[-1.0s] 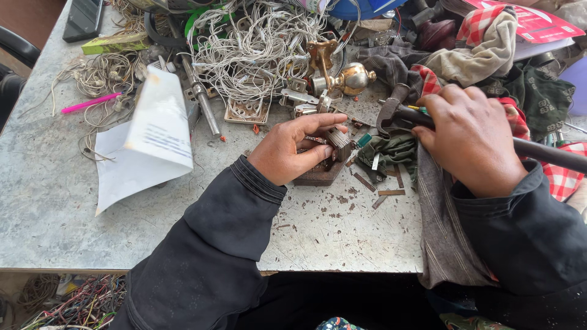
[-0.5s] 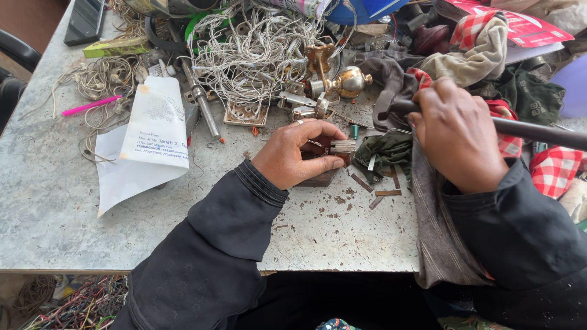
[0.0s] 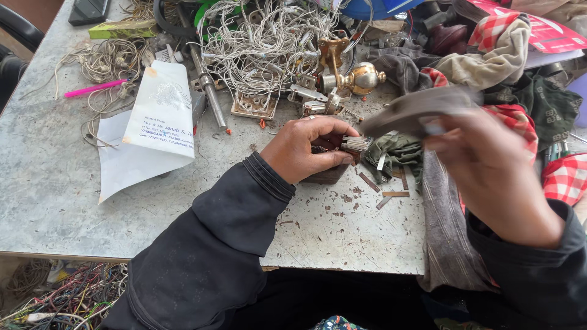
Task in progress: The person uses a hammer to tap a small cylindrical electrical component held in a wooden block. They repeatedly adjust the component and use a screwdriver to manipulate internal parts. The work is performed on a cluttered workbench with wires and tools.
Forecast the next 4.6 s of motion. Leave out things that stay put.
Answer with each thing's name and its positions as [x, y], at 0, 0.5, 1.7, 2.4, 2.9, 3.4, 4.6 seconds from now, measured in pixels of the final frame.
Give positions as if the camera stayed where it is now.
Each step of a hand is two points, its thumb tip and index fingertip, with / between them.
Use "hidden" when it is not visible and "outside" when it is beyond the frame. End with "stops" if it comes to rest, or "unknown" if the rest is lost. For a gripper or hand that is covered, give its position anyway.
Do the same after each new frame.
hammer with dark metal handle: [449, 124] [452, 141] [495, 126] stops
small metal electrical component with copper coil: [350, 144] [347, 145] [347, 139] [350, 147] [351, 151] [352, 153] [320, 164]
left hand: [346, 160]/[354, 133] [341, 160]/[351, 134] [335, 142]/[348, 121] [347, 172]/[353, 130] [347, 167]/[353, 143] [349, 170]/[354, 147] [319, 184]/[327, 146]
right hand: [422, 145]/[418, 121] [421, 136]/[418, 121] [385, 152]/[389, 107] [363, 173]/[365, 130] [375, 166]/[375, 158] [375, 170]/[376, 158] [346, 164]/[348, 152]

